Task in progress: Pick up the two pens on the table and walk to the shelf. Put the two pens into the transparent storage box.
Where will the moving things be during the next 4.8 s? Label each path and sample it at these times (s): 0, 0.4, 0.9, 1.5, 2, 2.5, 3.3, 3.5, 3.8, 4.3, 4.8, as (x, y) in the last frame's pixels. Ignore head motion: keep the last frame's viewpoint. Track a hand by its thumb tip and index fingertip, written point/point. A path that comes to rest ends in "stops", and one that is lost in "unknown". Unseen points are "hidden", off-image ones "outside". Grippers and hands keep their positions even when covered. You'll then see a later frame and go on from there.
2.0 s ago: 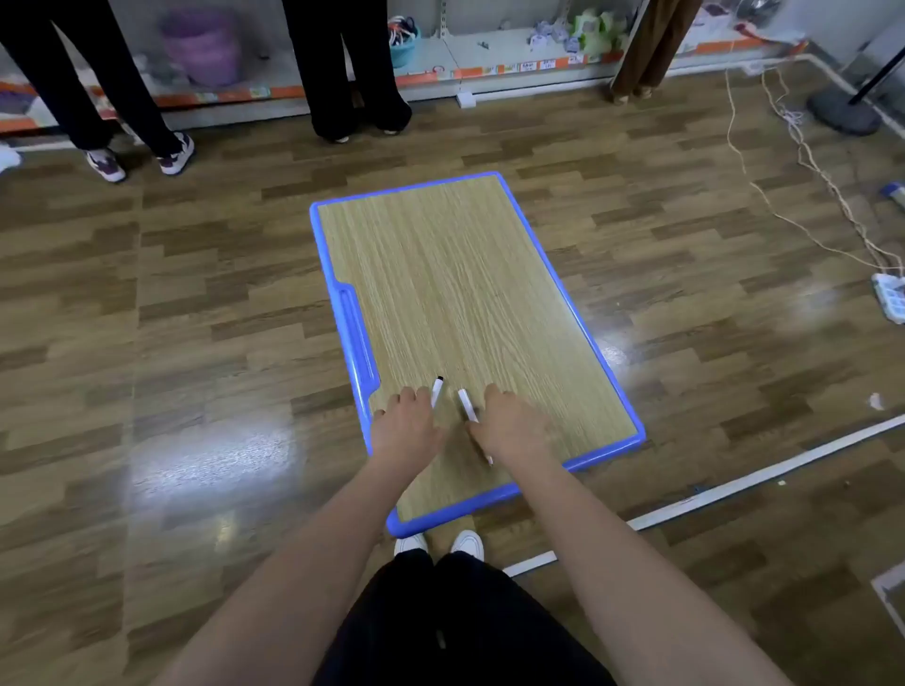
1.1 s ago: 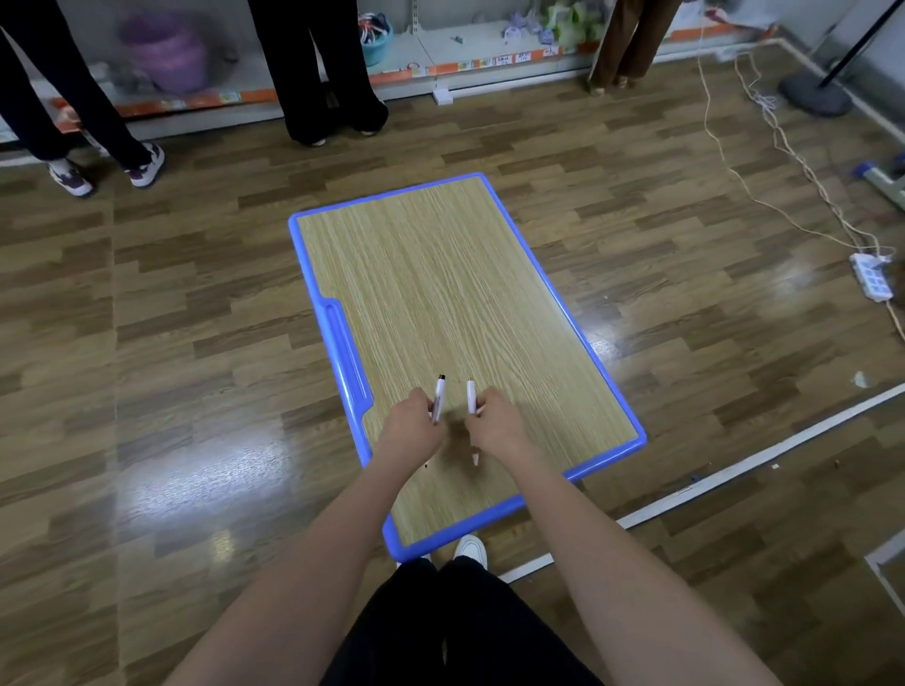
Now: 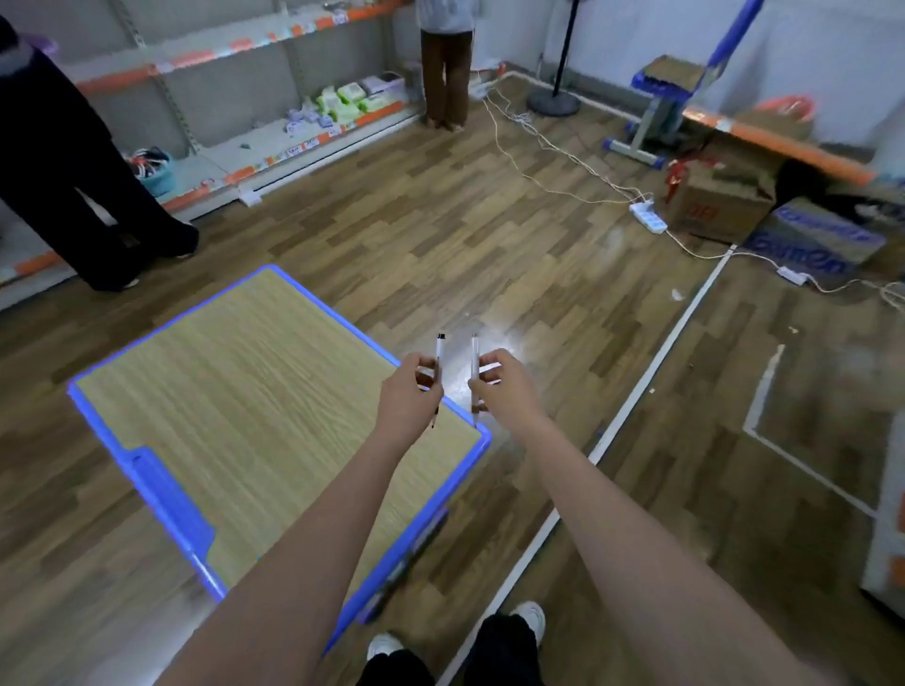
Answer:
white pen with black ends: (438, 372) (632, 336) (882, 350) outside outside outside outside outside outside hidden hidden
white pen with orange ends: (475, 376) (664, 351) outside outside outside outside outside outside outside hidden hidden
left hand: (438, 383)/(437, 368) (630, 345)/(633, 332) (880, 359)/(883, 349) outside outside outside outside outside outside unknown
right hand: (474, 388)/(475, 372) (657, 355)/(665, 343) (899, 383)/outside outside outside outside outside outside outside unknown

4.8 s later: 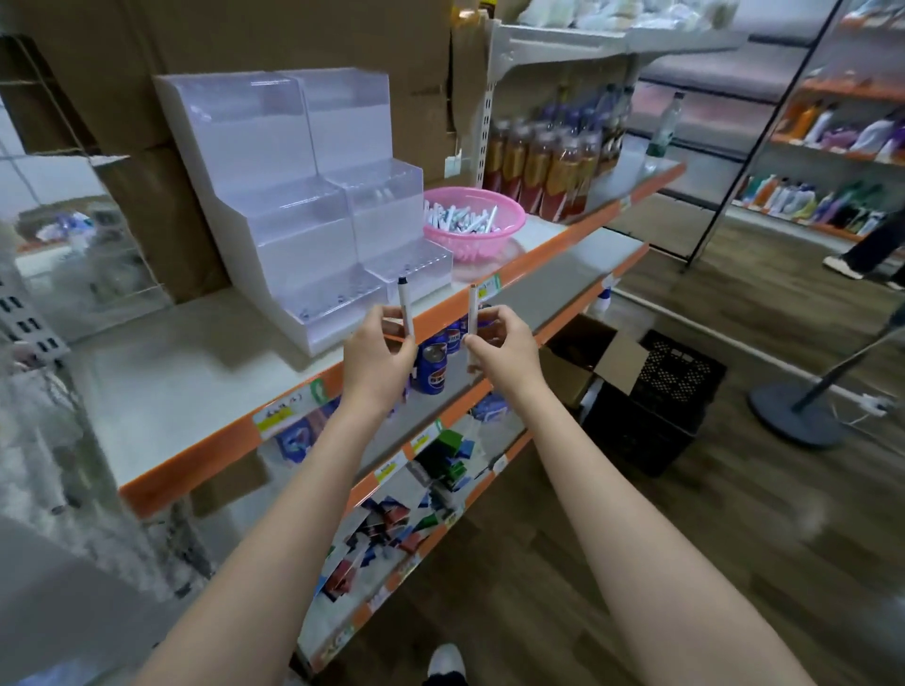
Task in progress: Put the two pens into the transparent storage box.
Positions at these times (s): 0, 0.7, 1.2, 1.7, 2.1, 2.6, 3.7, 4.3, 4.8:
white pen with black ends: (407, 320) (348, 217) (288, 215) (261, 249) (256, 249) (269, 257) (276, 271) (279, 279) (276, 285)
white pen with orange ends: (472, 324) (400, 221) (336, 210) (307, 237) (293, 238) (288, 249) stops
left hand: (411, 334)/(405, 319) (354, 223)/(344, 212) (297, 223)/(286, 210) (273, 256)/(263, 249) (266, 255)/(256, 245) (278, 267)/(271, 256) (287, 282)/(278, 273) (288, 278)/(279, 280) (280, 270)/(270, 276)
right hand: (469, 336)/(471, 322) (403, 224)/(403, 213) (339, 215)/(339, 201) (314, 245)/(314, 230) (296, 243)/(302, 231) (290, 259)/(302, 248) (288, 261)/(300, 253) stops

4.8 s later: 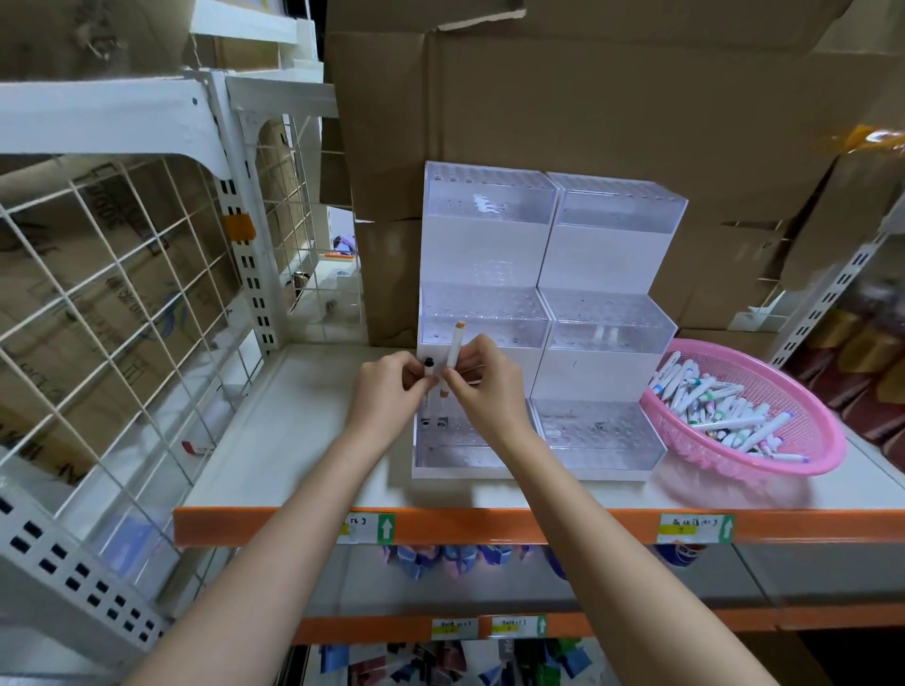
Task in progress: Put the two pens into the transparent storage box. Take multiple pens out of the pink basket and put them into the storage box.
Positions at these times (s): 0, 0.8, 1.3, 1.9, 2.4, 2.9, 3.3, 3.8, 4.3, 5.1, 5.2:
white pen with orange ends: (451, 359) (444, 370) (440, 387) (441, 382) (438, 390) stops
left hand: (435, 374)/(424, 375) (420, 378)/(429, 364) (426, 371)/(428, 365) (421, 370)/(428, 363) (423, 369)/(428, 363) (419, 389)/(427, 372) (443, 393)/(452, 360) (603, 441)/(612, 409) (706, 412)/(703, 400) (711, 398)/(705, 380) (711, 402)/(708, 386)
right hand: (444, 366)/(462, 368) (442, 379)/(447, 378) (446, 398)/(440, 396) (440, 378)/(444, 391) (439, 364)/(444, 366) (439, 368)/(445, 364) (457, 370)/(461, 349) (628, 435)/(644, 411) (765, 405)/(768, 398) (737, 396)/(729, 386) (732, 400)/(719, 381)

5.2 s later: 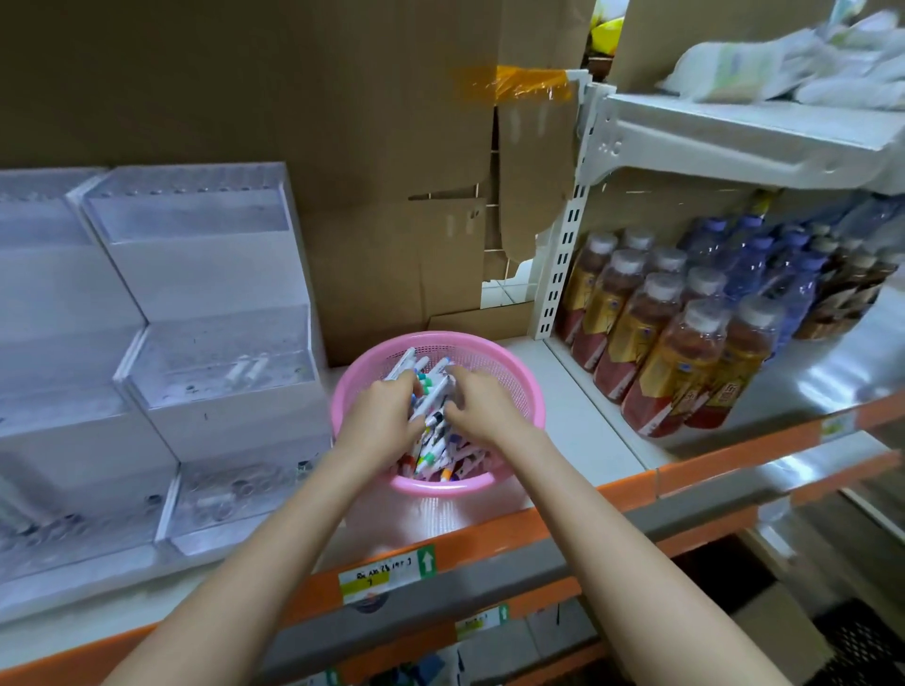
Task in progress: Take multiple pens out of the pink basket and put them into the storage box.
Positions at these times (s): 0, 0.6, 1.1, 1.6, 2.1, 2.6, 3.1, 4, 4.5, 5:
white pen with gray ends: (428, 400) (397, 374) (351, 351) (125, 410) (44, 431) (65, 442) (75, 450) (101, 477) (84, 478) (90, 478)
white pen with blue ends: hidden (430, 380) (373, 356) (182, 400) (52, 431) (44, 436) (50, 444) (42, 453) (41, 459) (43, 462)
left hand: (419, 410)/(419, 391) (398, 392)/(396, 361) (353, 374)/(343, 311) (71, 409)/(36, 358) outside outside outside (21, 477)/(3, 465) outside outside
right hand: (450, 400)/(447, 377) (424, 385)/(435, 351) (362, 370)/(367, 307) (155, 405)/(151, 334) (10, 440)/outside (7, 442)/outside (16, 447)/(0, 400) (5, 459)/outside (9, 463)/outside (16, 463)/outside

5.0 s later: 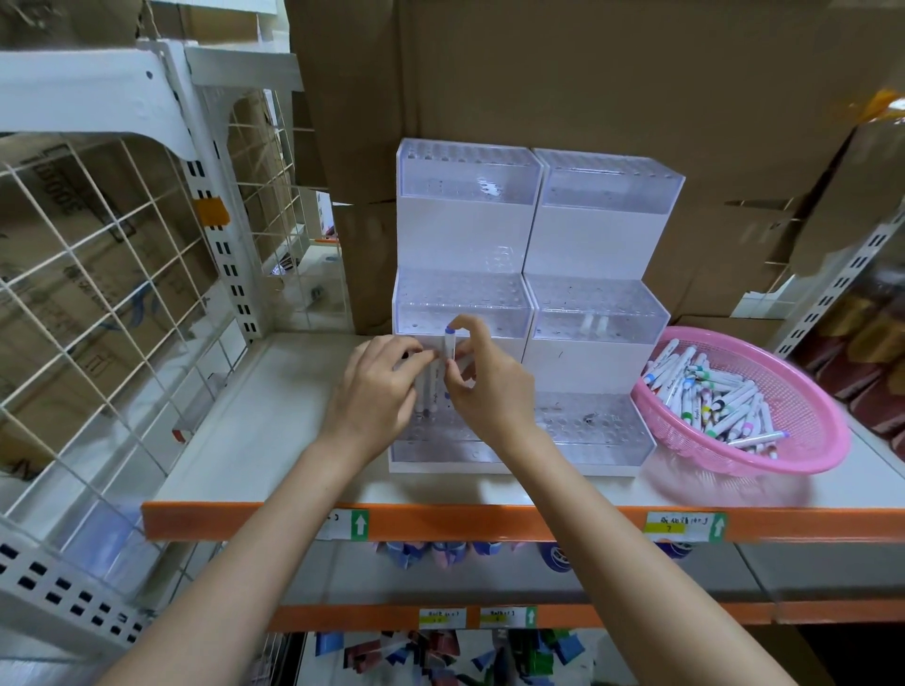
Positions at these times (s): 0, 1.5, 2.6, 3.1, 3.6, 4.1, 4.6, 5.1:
white pen with blue ends: (450, 362) (452, 379) stops
white pen with black ends: hidden hidden hidden hidden hidden hidden (729, 390) (745, 379)
left hand: (402, 382)/(426, 353) (433, 385)/(437, 348) (720, 400)/(710, 385) (722, 386)/(723, 388) (714, 393)/(719, 398) (729, 400)/(722, 393) (727, 404)/(703, 402) (716, 394)/(712, 347)
right hand: (448, 357)/(451, 332) (457, 368)/(460, 349) (762, 407)/(761, 386) (760, 397)/(746, 385) (752, 394)/(749, 401) (751, 404)/(762, 407) (733, 404)/(730, 393) (745, 397)/(737, 367)

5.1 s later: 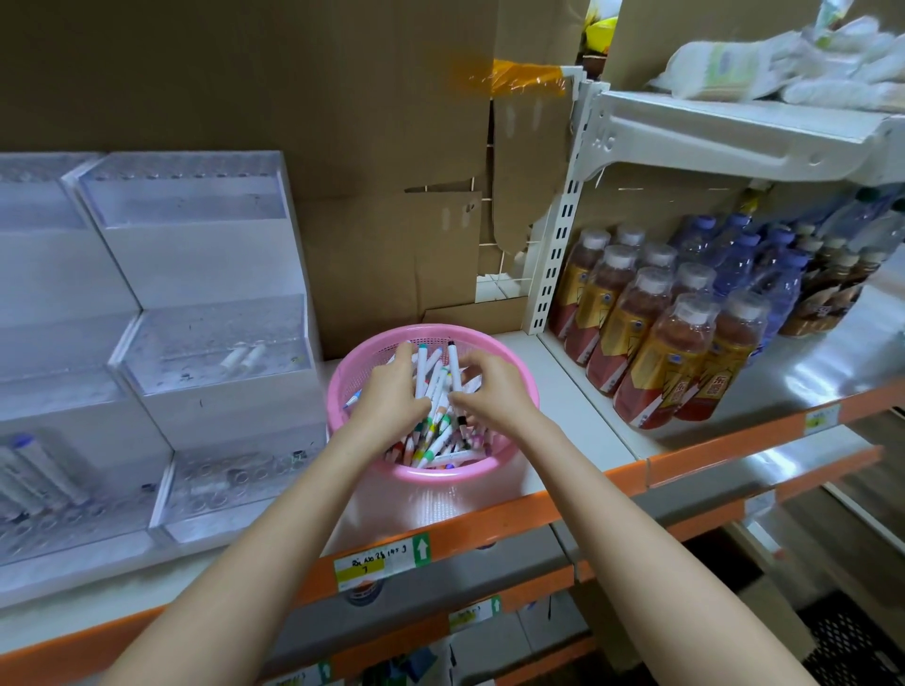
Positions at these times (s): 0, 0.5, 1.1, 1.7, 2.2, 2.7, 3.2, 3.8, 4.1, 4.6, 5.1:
white pen with teal ends: (420, 376) (407, 356) (167, 404) outside outside (25, 443) (31, 460) (62, 475) (47, 479) stops
white pen with black ends: (455, 375) (423, 357) (224, 392) (56, 437) (57, 426) (62, 428) (72, 437) (79, 440) (79, 442) (57, 449) (88, 459)
left hand: (423, 399)/(419, 348) (414, 371)/(411, 315) (188, 403)/(156, 333) (1, 433)/outside (22, 433)/outside (37, 434)/(5, 399) (29, 431)/(26, 409) (56, 458)/(44, 444) (18, 465)/(30, 437) outside/(27, 440) outside/(33, 437)
right hand: (453, 395)/(450, 363) (420, 377)/(415, 343) (223, 412)/(205, 330) (64, 447)/(33, 375) (66, 429)/(31, 371) (72, 427)/(44, 378) (84, 432)/(61, 392) (97, 432)/(75, 392) (90, 436)/(73, 395) (73, 435)/(39, 408) (99, 446)/(89, 417)

